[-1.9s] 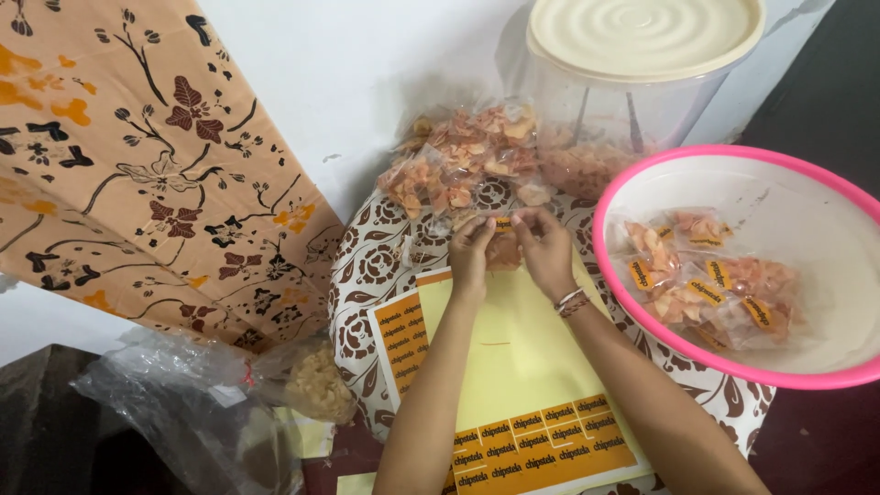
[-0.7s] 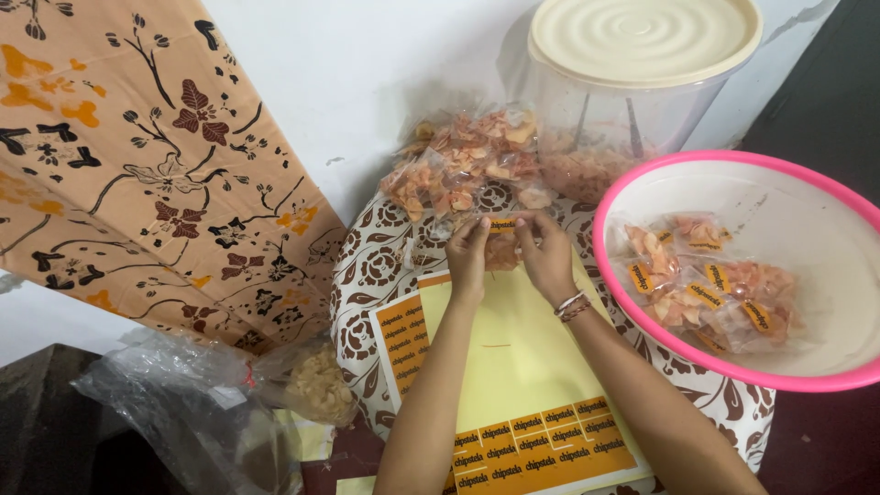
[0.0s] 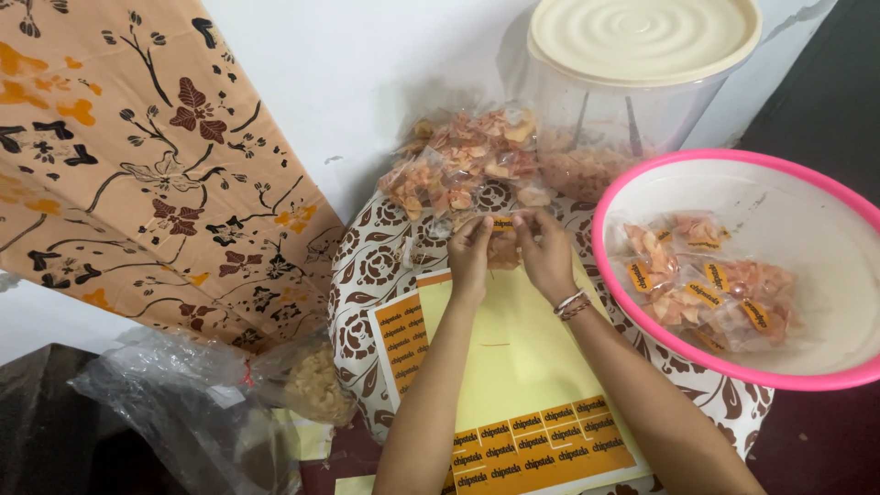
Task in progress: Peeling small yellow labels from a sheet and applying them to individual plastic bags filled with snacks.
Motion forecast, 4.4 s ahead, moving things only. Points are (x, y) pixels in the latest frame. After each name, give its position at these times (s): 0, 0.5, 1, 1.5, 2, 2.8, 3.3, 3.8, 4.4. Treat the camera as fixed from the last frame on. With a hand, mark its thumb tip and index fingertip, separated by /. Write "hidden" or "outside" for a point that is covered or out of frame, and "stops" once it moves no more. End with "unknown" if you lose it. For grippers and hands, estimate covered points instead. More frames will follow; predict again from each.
small clear snack bag with yellow label: (503, 242) (501, 241) (502, 240) (498, 234) (604, 181) (685, 239) stops
left hand: (494, 213)/(498, 211) (486, 215)/(491, 210) (485, 213)/(491, 210) (461, 217)/(487, 207) (502, 237)/(515, 233) (560, 230)/(558, 233) (524, 320)/(527, 319) (514, 361)/(521, 346) (515, 331)/(509, 324)
right hand: (516, 219)/(513, 215) (511, 223)/(512, 215) (521, 220)/(512, 212) (519, 218)/(520, 212) (680, 192)/(680, 176) (782, 254)/(768, 231) (599, 377)/(582, 366) (534, 410)/(516, 408) (463, 438)/(447, 437)

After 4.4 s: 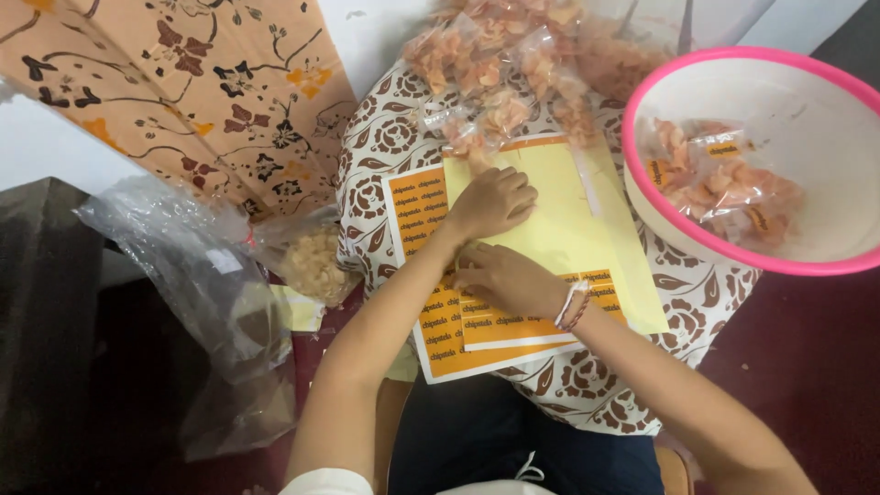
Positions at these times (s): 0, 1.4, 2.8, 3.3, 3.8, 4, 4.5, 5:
small clear snack bag: (477, 157) (477, 157) (495, 138) (522, 144) (547, 157) (575, 154) (556, 177) (535, 187)
small yellow label: hidden hidden (490, 259) (516, 248) (519, 260) (521, 260) (532, 247) (542, 241)
pale yellow backing sheet with a few rows of labels: (533, 245) (533, 245) (549, 236) (544, 229) (551, 236) (557, 235) (564, 236) (552, 237)
left hand: (530, 208)/(525, 202) (527, 191)/(525, 187) (513, 149)/(517, 127) (542, 143)/(543, 115) (563, 162)/(529, 103) (590, 158)/(566, 91) (568, 175)/(558, 122) (542, 178)/(541, 144)
right hand: (468, 289)/(454, 286) (468, 287)/(462, 285) (493, 251)/(492, 249) (523, 234)/(523, 235) (522, 251)/(524, 247) (527, 251)/(527, 248) (545, 248)/(532, 239) (553, 239)/(551, 233)

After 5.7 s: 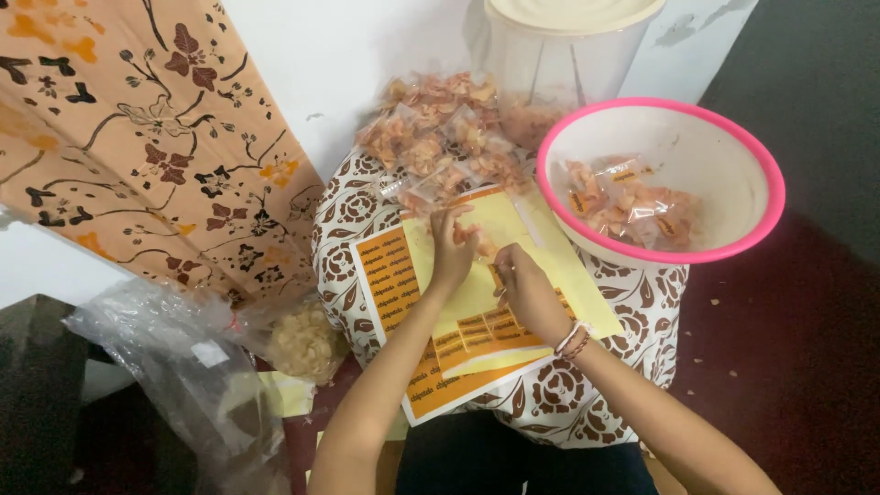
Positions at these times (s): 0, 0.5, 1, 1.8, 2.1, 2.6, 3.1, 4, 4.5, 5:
small yellow label: (495, 275) (496, 274) (501, 285) (496, 294) (494, 295) (500, 298) (504, 305) (484, 295) (492, 288) (500, 284)
left hand: (477, 237)/(473, 211) (488, 236)/(494, 218) (501, 306)/(500, 302) (500, 315)/(503, 312) (494, 317)/(498, 316) (492, 321)/(495, 320) (476, 318)/(480, 318) (479, 374)/(483, 367) (486, 349)/(485, 314) (489, 341)/(486, 344)
right hand: (507, 265)/(500, 266) (506, 279)/(500, 263) (512, 291)/(502, 275) (504, 305)/(495, 284) (500, 308)/(492, 287) (510, 307)/(502, 284) (513, 306)/(502, 285) (496, 309)/(484, 285) (503, 298)/(495, 274) (511, 289)/(507, 264)

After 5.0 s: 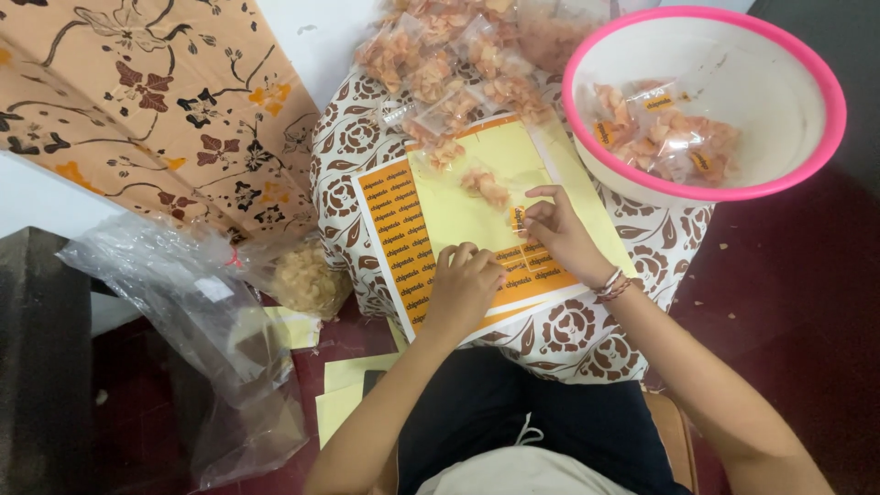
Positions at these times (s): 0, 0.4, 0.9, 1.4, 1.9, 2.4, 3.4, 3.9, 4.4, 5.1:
left hand: (504, 279)/(501, 281) (508, 309)/(504, 307) (511, 354)/(505, 351) (494, 319)/(495, 304) (507, 131)/(512, 120) (513, 144)/(514, 130) (508, 142)/(511, 140) (504, 142)/(500, 134) (500, 144)/(496, 152) (498, 147)/(496, 143)

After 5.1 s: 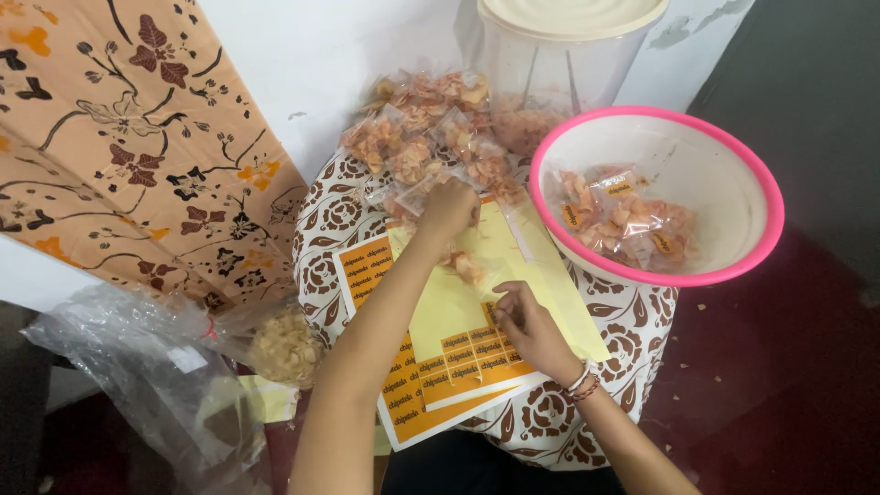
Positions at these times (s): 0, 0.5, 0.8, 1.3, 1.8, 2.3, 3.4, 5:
left hand: (473, 224)/(471, 220) (462, 203)/(475, 195) (348, 178)/(348, 172) (351, 200)/(352, 207) (352, 222)/(356, 205) (346, 226)/(331, 177) (348, 204)/(338, 165) unknown

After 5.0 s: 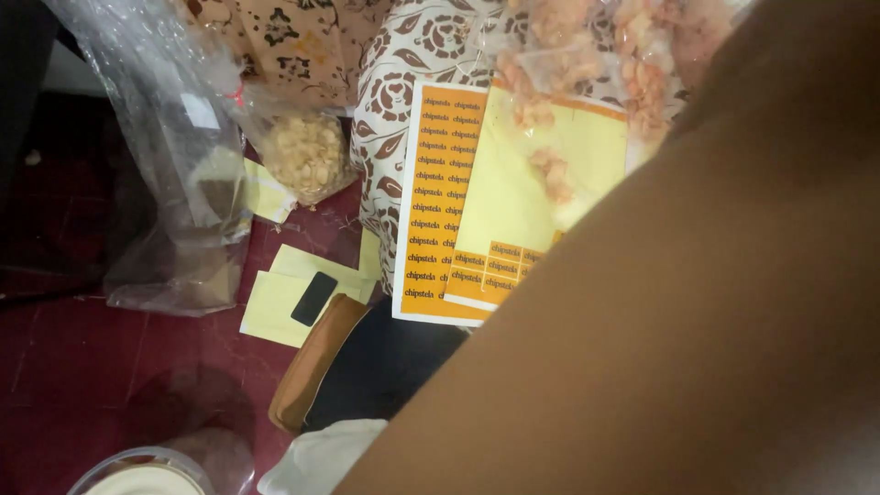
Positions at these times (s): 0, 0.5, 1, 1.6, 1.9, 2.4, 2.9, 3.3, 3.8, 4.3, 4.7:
small clear snack bag: (553, 176) (553, 176) (553, 176) (569, 185) (626, 82) (610, 71) (624, 92) (626, 96) (620, 100) stops
small yellow label: hidden (575, 238) (597, 222) (662, 231) (710, 81) (680, 62) hidden hidden hidden hidden hidden
right hand: (570, 256)/(590, 226) (584, 248)/(600, 222) (597, 246)/(620, 224) (647, 257)/(664, 236) (701, 110)/(754, 86) (666, 92)/(764, 54) (638, 89)/(683, 35) (636, 94)/(674, 31) stops

